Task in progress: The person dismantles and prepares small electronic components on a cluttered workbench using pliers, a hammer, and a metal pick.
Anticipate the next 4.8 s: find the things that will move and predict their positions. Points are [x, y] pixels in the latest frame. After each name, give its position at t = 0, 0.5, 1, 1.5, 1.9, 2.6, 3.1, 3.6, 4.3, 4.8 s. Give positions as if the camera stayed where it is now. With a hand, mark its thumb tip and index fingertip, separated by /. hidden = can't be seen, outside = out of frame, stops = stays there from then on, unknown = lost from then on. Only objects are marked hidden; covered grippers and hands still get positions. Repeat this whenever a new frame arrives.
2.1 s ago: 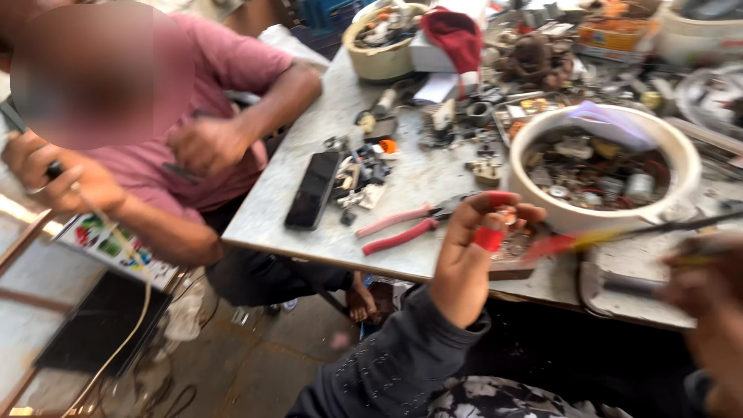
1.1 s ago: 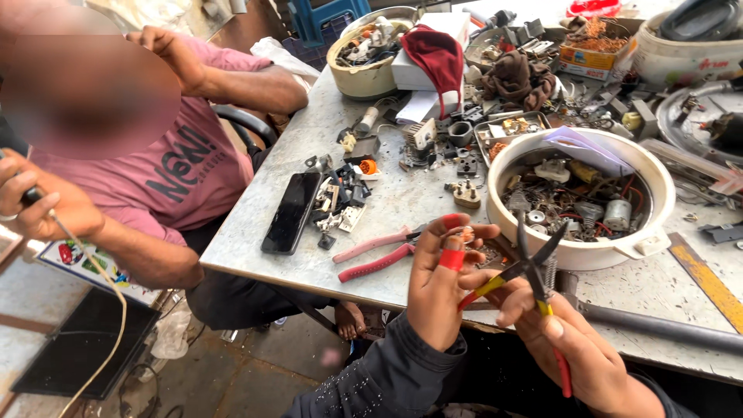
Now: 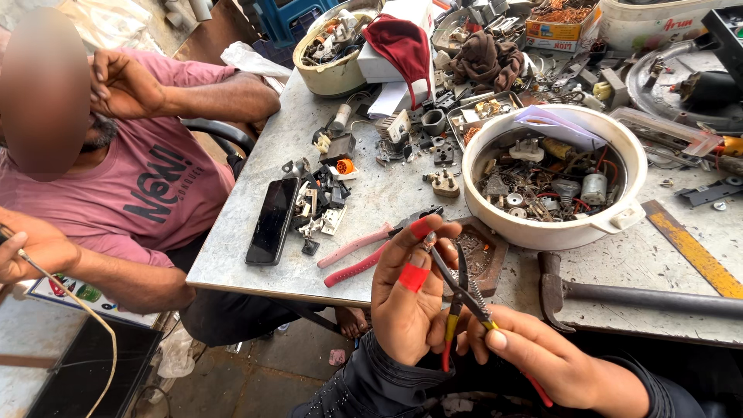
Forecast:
pliers with red and yellow handles: [470, 302] [481, 302] [478, 305] [481, 304] [486, 297] [515, 303] [487, 295] [539, 245] [590, 213] [584, 219]
small copper-wound component: [428, 240] [437, 244] [429, 241] [432, 242] [438, 240] [430, 240] [444, 233] [515, 172] [551, 153] [544, 149]
left hand: [417, 254]/[432, 225] [417, 254]/[433, 229] [409, 250]/[433, 224] [416, 252]/[434, 223] [433, 253]/[435, 226] [418, 250]/[426, 222] [435, 244]/[437, 218] [508, 188]/[507, 159] [550, 169]/[544, 146] [537, 162]/[534, 137]
right hand: [495, 336]/[459, 336] [505, 337]/[465, 336] [506, 343]/[481, 352] [504, 338]/[472, 338] [508, 330]/[473, 321] [544, 342]/[516, 359] [513, 325]/[476, 333] [567, 280]/[522, 275] [601, 238]/[561, 218] [595, 246]/[567, 251]

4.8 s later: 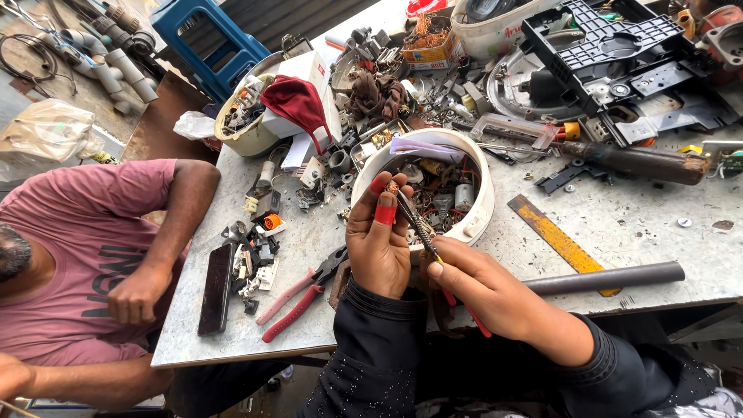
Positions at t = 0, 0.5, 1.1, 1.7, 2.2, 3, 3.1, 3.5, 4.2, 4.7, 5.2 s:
pliers with red and yellow handles: [428, 245] [428, 243] [435, 225] [429, 242] [429, 242] [429, 243] [427, 244] [421, 247] [422, 239] [427, 240] [425, 246]
right hand: [435, 268]/[424, 274] [437, 264]/[419, 269] [452, 248]/[428, 252] [442, 262]/[419, 271] [441, 261]/[421, 274] [439, 260]/[416, 265] [437, 261]/[414, 265] [431, 266]/[414, 274] [434, 253]/[423, 252] [434, 263]/[432, 232] [434, 259]/[422, 235]

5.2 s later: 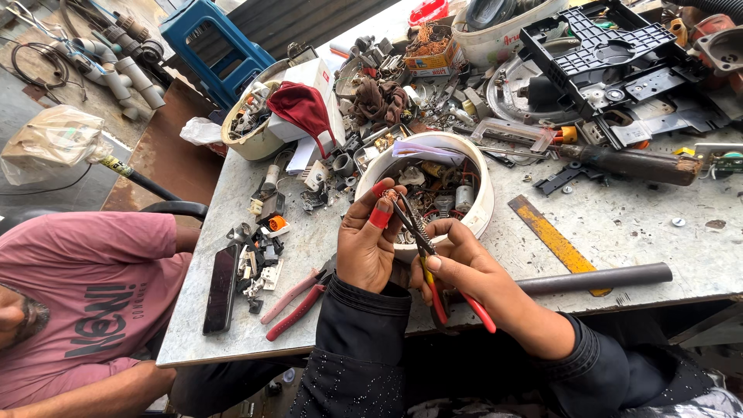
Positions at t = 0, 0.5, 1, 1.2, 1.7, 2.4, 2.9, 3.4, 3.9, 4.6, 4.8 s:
pliers with red and yellow handles: [424, 246] [419, 251] [422, 248] [420, 250] [426, 257] [433, 233] [432, 249] stops
small copper-wound component: [391, 196] [393, 198] [390, 197] [391, 200] [375, 206] [384, 202] [379, 198] [378, 205] stops
left hand: [383, 204]/[386, 183] [387, 208]/[385, 191] [386, 207]/[387, 188] [387, 209]/[386, 191] [360, 206]/[376, 202] [372, 207]/[380, 195] [371, 207]/[375, 185] [371, 213]/[376, 192] [369, 213]/[374, 193] [374, 213]/[378, 196] [368, 210]/[379, 197]
right hand: [433, 259]/[421, 235] [423, 273]/[415, 237] [430, 267]/[416, 237] [424, 275]/[416, 236] [428, 287]/[420, 241] [437, 259]/[428, 212] [438, 279]/[427, 228] [446, 274]/[425, 240] [446, 273]/[425, 242] [440, 273]/[421, 236] [436, 278]/[420, 235]

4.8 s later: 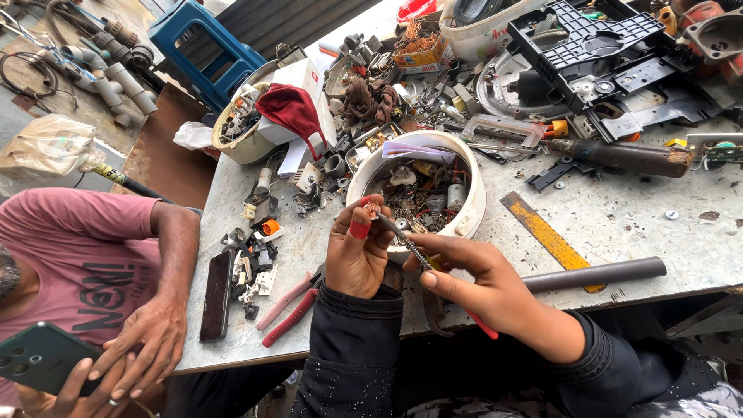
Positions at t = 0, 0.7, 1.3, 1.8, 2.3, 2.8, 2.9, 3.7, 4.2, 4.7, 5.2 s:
pliers with red and yellow handles: [419, 254] [417, 256] [420, 254] [443, 242] [580, 203] [557, 194] stops
small copper-wound component: [371, 211] [372, 216] [371, 211] [388, 211] [404, 210] [413, 218] [410, 221] [373, 170] [377, 173] stops
left hand: [359, 213]/[370, 200] [355, 218]/[371, 210] [359, 215]/[363, 204] [389, 226]/[378, 203] [401, 220]/[396, 202] [406, 227]/[404, 211] [407, 229]/[404, 212] [376, 187]/[376, 163] [377, 183]/[371, 162] [370, 179]/[371, 162] [372, 184]/[365, 160]
right hand: [428, 280]/[411, 237] [427, 281]/[410, 242] [426, 278]/[411, 236] [447, 266]/[434, 218] [562, 222]/[563, 186] [426, 238]/[421, 208] [416, 231]/[410, 210] [382, 178]/[372, 167] [380, 180]/[382, 174] [381, 170]/[382, 163] [382, 180]/[375, 172]

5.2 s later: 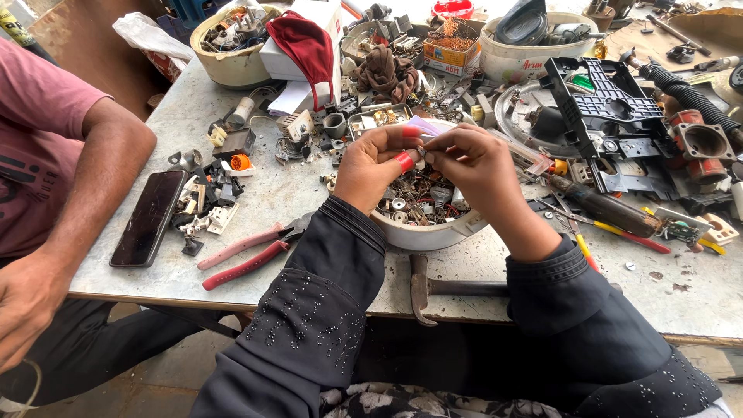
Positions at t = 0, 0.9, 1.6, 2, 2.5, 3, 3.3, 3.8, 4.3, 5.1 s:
small copper-wound component: [421, 151] [426, 156] [431, 161] [433, 160] [431, 155] [430, 157] [427, 146] [432, 147] [430, 147] [418, 135]
left hand: [415, 158]/[417, 132] [417, 162]/[425, 145] [422, 166]/[430, 152] [422, 166]/[430, 153] [422, 168]/[426, 142] [425, 167]/[429, 144] [422, 152]/[422, 131] [425, 148]/[425, 136] [425, 157]/[425, 131] [413, 147]/[414, 127]
right hand: [432, 157]/[427, 147] [437, 157]/[432, 153] [440, 159]/[435, 157] [440, 155]/[434, 157] [439, 151]/[435, 148] [441, 157]/[440, 152] [442, 142]/[438, 145] [439, 154]/[441, 141] [440, 149]/[438, 139] [438, 140]/[435, 133]

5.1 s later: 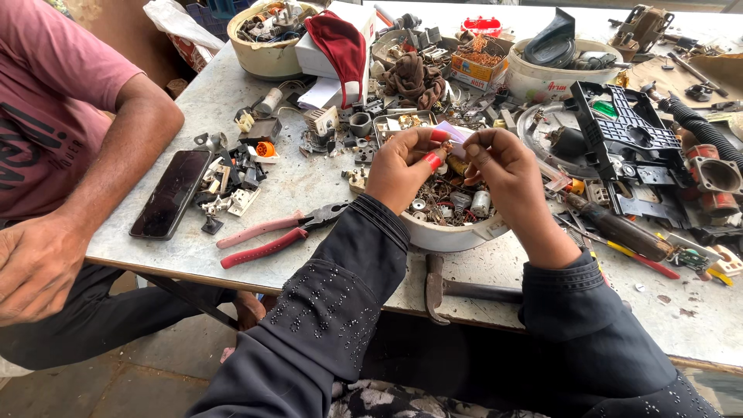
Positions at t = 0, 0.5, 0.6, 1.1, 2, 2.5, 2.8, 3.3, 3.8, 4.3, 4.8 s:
small copper-wound component: [448, 145] [454, 152] [454, 153] [455, 153] [348, 239] [355, 234] [355, 242] stops
claw hammer with dark handle: [512, 296] [512, 296] [512, 296] [512, 296] [512, 296] [517, 295] [486, 294] [441, 279] [445, 283] stops
left hand: [442, 156]/[445, 137] [449, 164]/[448, 146] [448, 164]/[448, 147] [444, 159]/[449, 144] [352, 240]/[350, 227] [356, 238]/[355, 225] [355, 244]/[354, 230] [354, 247]/[352, 220] [355, 246]/[355, 216] [344, 239]/[342, 213] [327, 239]/[336, 201]
right hand: [468, 151]/[464, 145] [462, 157]/[462, 147] [463, 157]/[463, 146] [462, 158]/[462, 147] [492, 293]/[491, 270] [492, 305]/[487, 278] [485, 301]/[482, 268] [431, 285]/[418, 238] [432, 286]/[409, 242] [438, 286]/[424, 245] [433, 279]/[407, 240]

